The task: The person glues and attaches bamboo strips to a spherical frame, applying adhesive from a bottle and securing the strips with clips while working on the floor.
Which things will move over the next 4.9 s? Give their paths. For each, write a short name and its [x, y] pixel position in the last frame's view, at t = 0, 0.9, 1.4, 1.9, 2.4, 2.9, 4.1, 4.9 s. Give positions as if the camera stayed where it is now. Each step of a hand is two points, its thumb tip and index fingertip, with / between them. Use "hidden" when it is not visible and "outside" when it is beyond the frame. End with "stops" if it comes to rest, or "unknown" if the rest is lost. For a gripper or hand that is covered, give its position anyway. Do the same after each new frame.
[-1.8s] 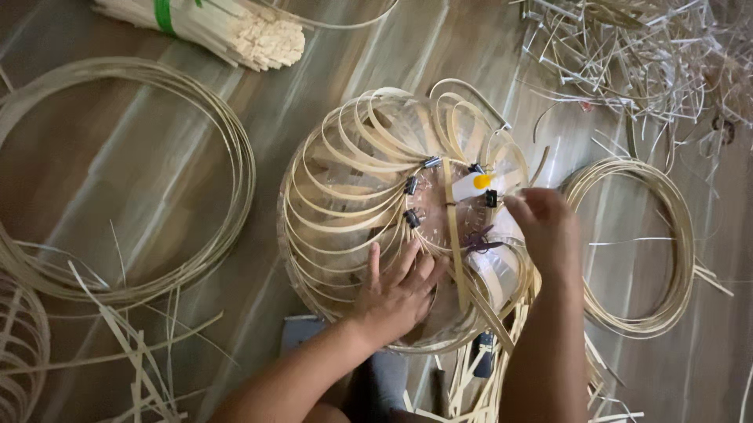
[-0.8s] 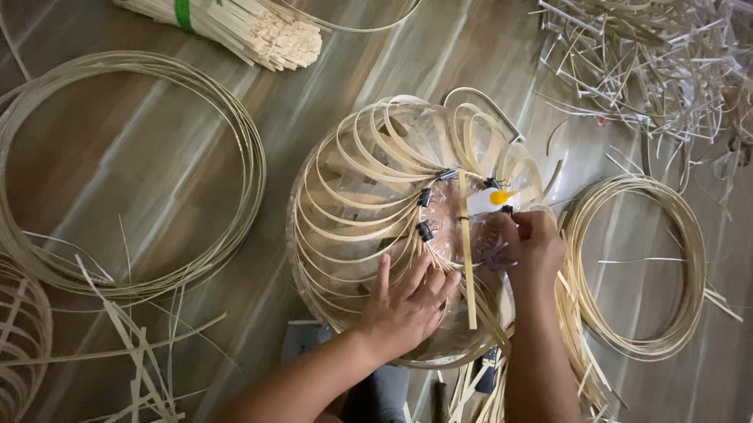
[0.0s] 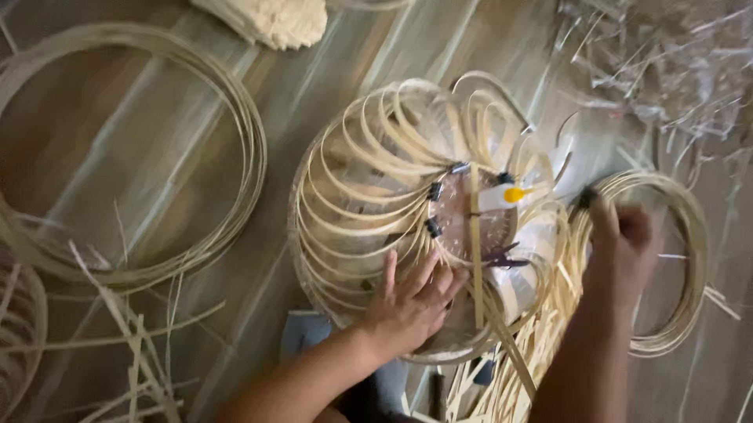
spherical bamboo frame: [421, 220] [407, 214] [403, 214] [415, 212] [456, 228] [521, 279] [552, 314] [552, 314]
black binder clip: [587, 196] [449, 247] [446, 245] [467, 238] stops
left hand: [446, 311]/[462, 271] [447, 305]/[462, 269] [441, 308]/[460, 271] [440, 306]/[458, 274] [447, 293]/[468, 266] [451, 283]/[479, 264] outside/[400, 414] outside
right hand: [600, 209]/[601, 225] [453, 253]/[463, 244] [452, 251]/[458, 239] [478, 272]/[494, 242] [442, 392]/[437, 381] [437, 347]/[433, 332] [443, 382]/[451, 359] [435, 381]/[447, 368]

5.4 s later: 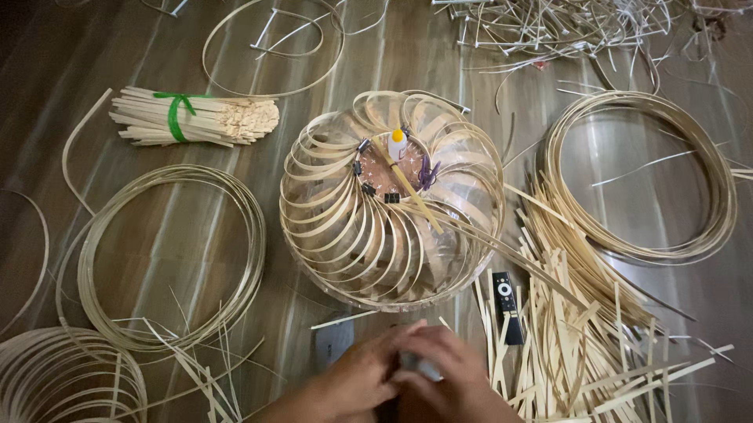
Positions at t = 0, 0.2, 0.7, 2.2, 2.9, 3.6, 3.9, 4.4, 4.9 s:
knife with wooden handle: [406, 360] [380, 352] [335, 338] [328, 347] [327, 342] [326, 352] [322, 353] [319, 306] [323, 315]
long thin bamboo strip: [508, 255] [508, 255] [508, 255] [479, 266] [453, 237] [451, 235] [459, 236] [450, 244] [442, 240]
left hand: [408, 386]/[419, 327] [392, 366]/[397, 332] [361, 340]/[354, 312] [344, 353]/[344, 338] [340, 350]/[337, 337] [335, 357]/[332, 343] [332, 357]/[329, 342] [326, 316]/[329, 299] [324, 321]/[326, 307]
right hand: [407, 379]/[410, 343] [427, 331]/[440, 298] [518, 285]/[518, 269] [524, 362]/[515, 339] [397, 327]/[382, 308] [382, 307]/[373, 292] [419, 343]/[407, 326] [399, 330]/[383, 321] [390, 321]/[374, 313]

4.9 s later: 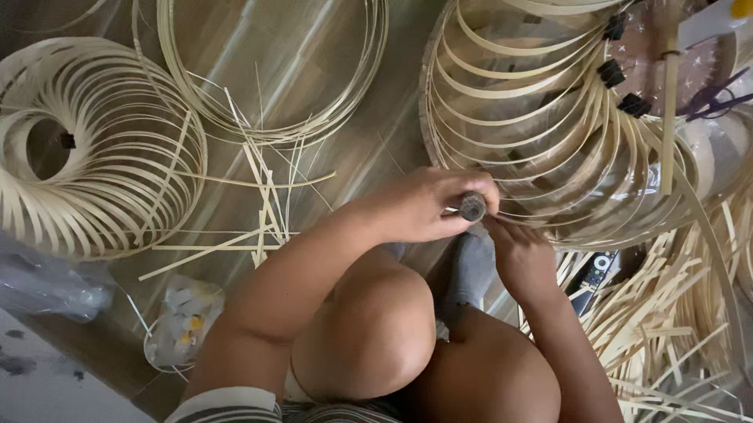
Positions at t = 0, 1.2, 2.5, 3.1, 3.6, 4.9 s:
knife with wooden handle: [471, 207] [476, 193] [486, 224] [465, 226] [465, 217] [471, 209]
long thin bamboo strip: [645, 188] [647, 192] hidden [677, 191] stops
long thin bamboo strip: [706, 235] [706, 235] hidden [691, 194] [642, 227] [635, 192]
left hand: [472, 216]/[489, 202] [488, 209]/[491, 185] [488, 235]/[516, 222] [483, 242]/[494, 227] [479, 231]/[491, 217] [484, 228]/[496, 215]
right hand: [500, 237]/[486, 219] [498, 227]/[490, 204] [482, 222]/[481, 208] [673, 268]/[731, 252] [619, 350]/[624, 324] [526, 229]/[522, 218]

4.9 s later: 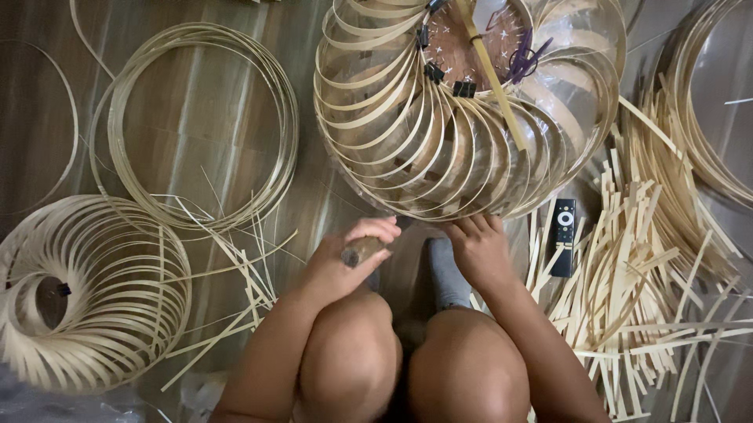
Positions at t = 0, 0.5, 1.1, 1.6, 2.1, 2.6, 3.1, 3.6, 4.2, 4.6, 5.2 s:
spherical bamboo frame: [468, 85] [468, 85] [468, 85] [468, 85] [468, 85] [468, 85] [468, 85] [468, 85] [468, 85] [453, 98] [444, 115]
knife with wooden handle: [367, 246] [374, 234] [375, 232] [399, 260] [425, 271] [484, 263] [510, 303] [512, 306] [502, 304] hidden hidden
long thin bamboo strip: [535, 165] [531, 169] [527, 171] [517, 173] [493, 170] [490, 173] [490, 173] [490, 173] [490, 173] hidden hidden
left hand: [387, 256]/[388, 242] [393, 241]/[388, 219] [393, 240]/[389, 221] [410, 270]/[411, 248] [423, 266]/[431, 244] [437, 265]/[445, 240] [386, 249]/[408, 218] [388, 246]/[415, 225] [379, 241]/[372, 216] [350, 209]/[361, 207] [307, 199]/[305, 185]
right hand: [456, 235]/[447, 227] [454, 234]/[442, 224] [451, 233]/[442, 225] [447, 237]/[439, 220] [444, 241]/[439, 222] [450, 256]/[453, 244] [496, 309]/[510, 310] [488, 304]/[497, 309] [537, 235]/[524, 230] [516, 198]/[494, 196] [440, 280]/[432, 273]

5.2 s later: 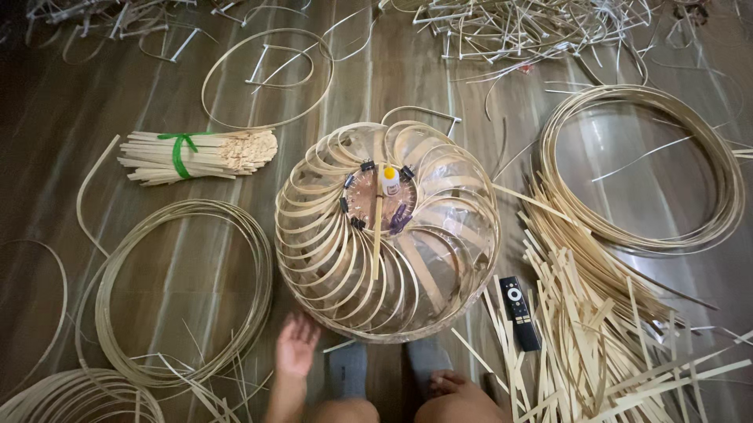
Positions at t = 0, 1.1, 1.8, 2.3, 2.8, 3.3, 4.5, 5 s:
few flat bamboo strips: hidden hidden hidden [602, 343] [596, 329] [587, 314] [666, 312] [601, 352]
left hand: [293, 318]/[291, 305] [304, 335]/[308, 324] [300, 347]/[303, 334] [294, 348]/[299, 338] [299, 340]/[304, 328] [299, 341]/[304, 330] [285, 341]/[286, 331] [309, 351]/[314, 340]
right hand: [427, 380]/[419, 375] [556, 381]/[562, 388] [561, 375]/[560, 379] [593, 344]/[596, 355] [582, 337]/[582, 333] [572, 334]/[584, 337] [684, 353]/[687, 359] [577, 360]/[578, 359]

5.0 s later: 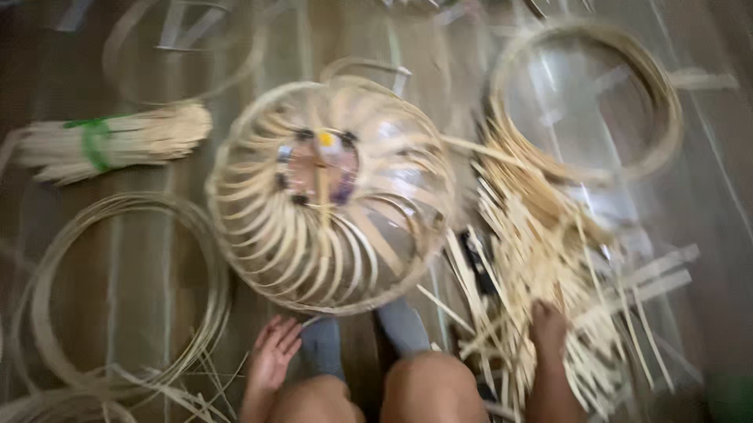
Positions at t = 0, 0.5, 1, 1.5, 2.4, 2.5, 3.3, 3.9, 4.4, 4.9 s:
spherical bamboo frame: [333, 196] [333, 196] [347, 194] [347, 194] [339, 199] [335, 200] [343, 213] stops
few flat bamboo strips: [555, 288] [590, 232] [623, 276] [587, 244] [436, 184] [430, 196] [401, 282] [387, 294] [391, 282] [361, 285]
left hand: [275, 327]/[279, 316] [310, 298]/[297, 270] [344, 253]/[335, 236] [326, 252]/[311, 226] [257, 290]/[272, 289] [244, 286]/[259, 278] [274, 292]/[268, 263] [342, 297]/[359, 278] [335, 285]/[342, 257] [341, 285]/[352, 273]
right hand: [534, 298]/[536, 297] [558, 263]/[566, 255] [645, 277]/[644, 268] [556, 278]/[559, 267] [438, 218]/[438, 222] [438, 237]/[438, 235] [453, 308]/[445, 302] [444, 313]/[440, 314] [439, 288]/[437, 258] [382, 300]/[388, 291]

